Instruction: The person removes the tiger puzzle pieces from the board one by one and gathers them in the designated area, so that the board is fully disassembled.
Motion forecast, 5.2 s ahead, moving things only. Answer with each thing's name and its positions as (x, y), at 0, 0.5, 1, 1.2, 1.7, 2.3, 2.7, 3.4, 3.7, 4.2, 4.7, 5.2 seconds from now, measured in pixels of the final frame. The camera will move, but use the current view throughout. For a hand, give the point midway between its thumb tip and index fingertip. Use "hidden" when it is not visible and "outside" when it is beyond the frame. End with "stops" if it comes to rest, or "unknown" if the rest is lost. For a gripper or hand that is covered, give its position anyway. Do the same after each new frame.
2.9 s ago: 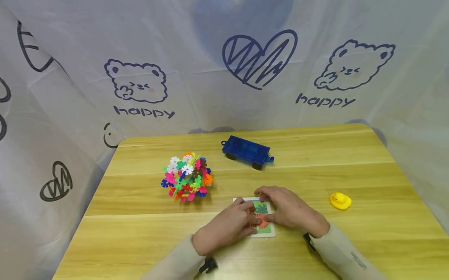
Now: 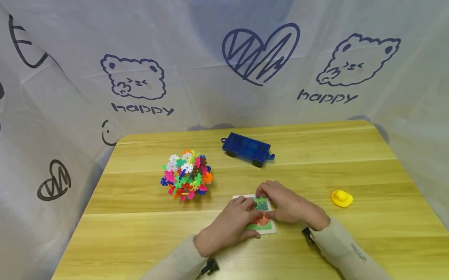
green puzzle piece with teal leaf: (262, 204) (262, 202) (267, 195) (276, 196) stops
orange puzzle piece with tiger's back: (265, 214) (265, 214) (265, 214) (265, 214) (265, 214) (265, 214) (265, 214) (265, 214) (265, 214) (265, 212) (270, 205) (286, 199)
right hand: (257, 202) (257, 200) (264, 190) (271, 190) (273, 191) (274, 195) (273, 194) (261, 210) (262, 210) (263, 210) (271, 200) (285, 194)

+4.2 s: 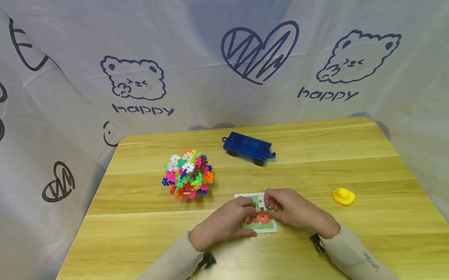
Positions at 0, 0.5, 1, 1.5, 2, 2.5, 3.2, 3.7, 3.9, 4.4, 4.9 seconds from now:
orange puzzle piece with tiger's back: (266, 211) (271, 203) (287, 198) (292, 194) (290, 195) (290, 194) stops
orange and green corner puzzle piece: (267, 223) (267, 223) (267, 223) (267, 223) (267, 223) (267, 223) (267, 223) (265, 220) (265, 220) (266, 219) (272, 214)
right hand: (264, 208) (272, 199) (286, 193) (291, 188) (289, 193) (285, 193) (261, 210) (260, 213) (260, 213) (261, 213) (269, 205)

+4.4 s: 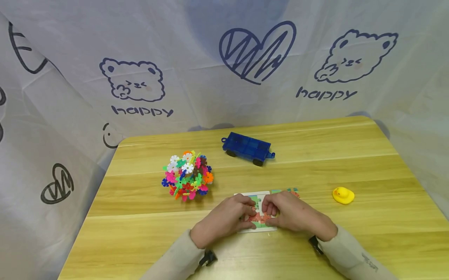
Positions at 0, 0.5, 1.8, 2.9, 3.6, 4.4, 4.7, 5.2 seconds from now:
orange and green corner puzzle piece: (266, 219) (272, 214) (306, 192) hidden (306, 190) hidden hidden (307, 190)
right hand: (261, 214) (269, 205) (300, 183) (283, 191) (297, 191) (288, 192) (281, 185) (259, 196)

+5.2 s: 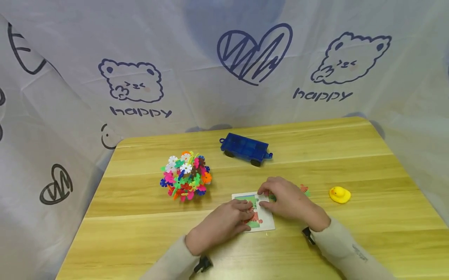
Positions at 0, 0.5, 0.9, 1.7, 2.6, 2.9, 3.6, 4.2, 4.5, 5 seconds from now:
green puzzle piece with tiger's ear: (251, 200) (250, 200) (250, 201) (251, 201) (280, 211) (280, 211) (280, 211) hidden hidden hidden
right hand: (257, 196) (252, 198) (252, 199) (253, 197) (280, 206) (279, 205) (275, 207) (257, 207) (251, 207) (250, 207)

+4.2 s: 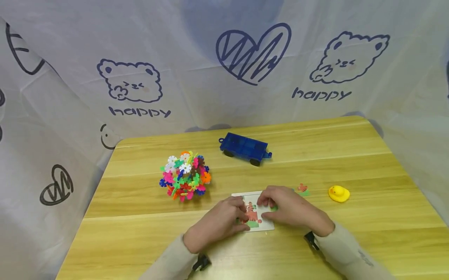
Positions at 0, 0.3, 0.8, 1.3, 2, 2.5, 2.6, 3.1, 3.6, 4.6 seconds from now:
orange puzzle piece with tiger's cheek: (251, 211) (251, 211) (251, 211) (251, 210) (251, 207) (266, 201) (271, 201) (289, 203) (296, 208) (295, 207)
right hand: (257, 206) (250, 207) (249, 206) (250, 207) (249, 200) (262, 196) (266, 196) (283, 196) (289, 201) (285, 203)

